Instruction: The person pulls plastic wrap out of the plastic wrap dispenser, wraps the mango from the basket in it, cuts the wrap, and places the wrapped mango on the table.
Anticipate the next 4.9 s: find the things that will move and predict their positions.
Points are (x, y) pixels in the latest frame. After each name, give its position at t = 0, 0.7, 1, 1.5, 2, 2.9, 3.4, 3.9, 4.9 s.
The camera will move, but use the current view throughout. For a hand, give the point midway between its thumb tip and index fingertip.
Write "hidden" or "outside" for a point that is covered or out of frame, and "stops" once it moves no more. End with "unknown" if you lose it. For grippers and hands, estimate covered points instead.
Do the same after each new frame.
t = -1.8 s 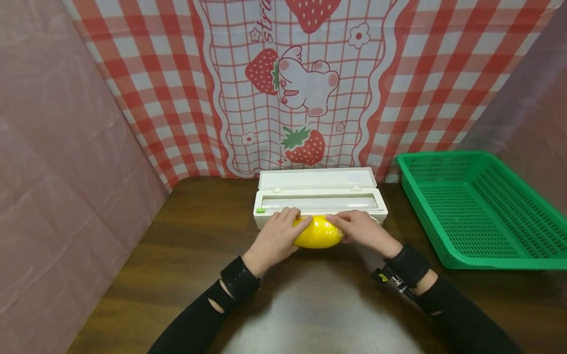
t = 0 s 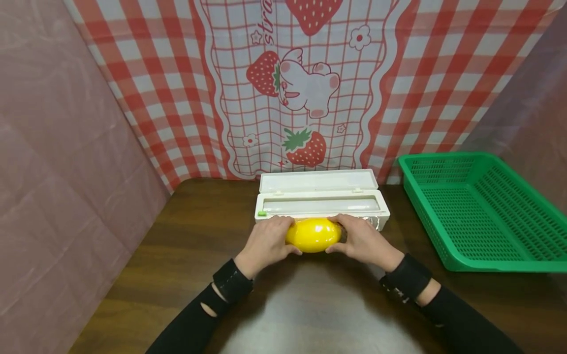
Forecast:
left hand: (303, 238) (303, 231) (303, 228) (304, 225) (302, 224) (300, 219) (305, 223) (308, 233) (307, 226)
right hand: (332, 235) (328, 228) (330, 225) (331, 224) (331, 224) (332, 224) (332, 223) (333, 229) (325, 233)

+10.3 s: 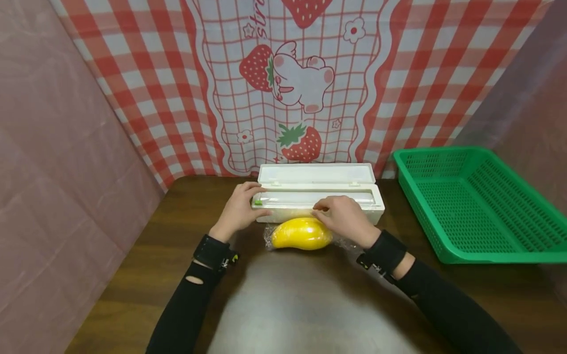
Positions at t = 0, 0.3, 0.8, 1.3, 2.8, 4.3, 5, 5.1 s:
right hand: (317, 212) (301, 203) (276, 200) (262, 201) (262, 208) (263, 209) (269, 207) (271, 206)

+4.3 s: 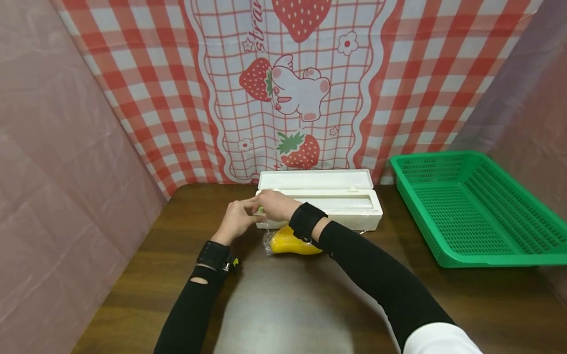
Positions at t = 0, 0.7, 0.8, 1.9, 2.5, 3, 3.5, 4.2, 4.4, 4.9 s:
green slide cutter: (260, 209) (265, 209) (266, 209) (272, 209) hidden hidden hidden hidden hidden hidden
right hand: (262, 214) (268, 212) (270, 211) (280, 210) (283, 210) (287, 211) (311, 211) (319, 212) (326, 212) (348, 211)

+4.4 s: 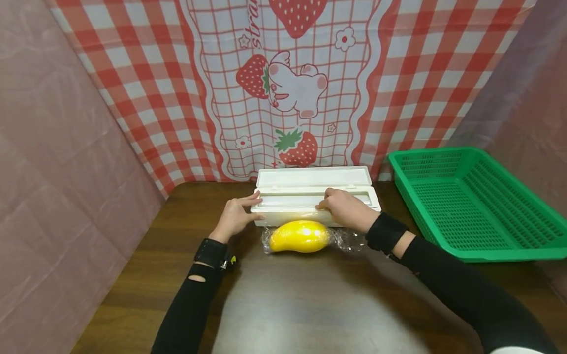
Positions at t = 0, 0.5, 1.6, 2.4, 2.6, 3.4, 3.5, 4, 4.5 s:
left hand: (270, 206) (270, 206) (271, 206) (292, 210) (300, 219) (301, 232) (301, 233) (302, 238) (305, 233)
right hand: (324, 209) (346, 208) (378, 206) (316, 216) (315, 219) (316, 232) (316, 233) (311, 230) (311, 238)

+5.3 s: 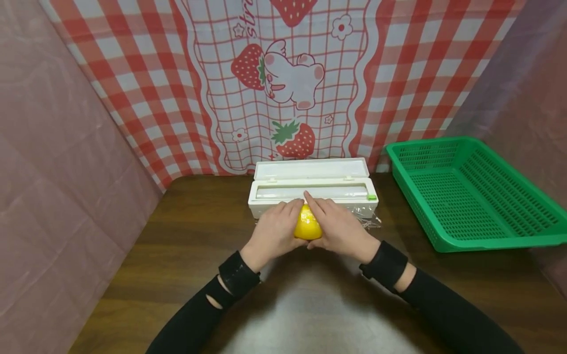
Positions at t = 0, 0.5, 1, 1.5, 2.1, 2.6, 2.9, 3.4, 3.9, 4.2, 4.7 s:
yellow mango: (307, 222) (305, 212) (303, 213) (303, 211) (306, 211) (312, 207) (313, 206) (319, 210) (309, 208) (310, 215) (312, 240)
sheet of clear plastic wrap: (308, 220) (308, 211) (307, 212) (306, 210) (307, 211) (313, 207) (314, 206) (320, 209) (310, 208) (311, 215) (313, 240)
left hand: (312, 221) (310, 208) (295, 194) (294, 191) (292, 191) (296, 189) (295, 188) (301, 190) (292, 189) (300, 198) (308, 239)
right hand: (311, 221) (315, 213) (311, 214) (311, 212) (318, 198) (333, 182) (334, 183) (337, 186) (323, 201) (323, 216) (322, 238)

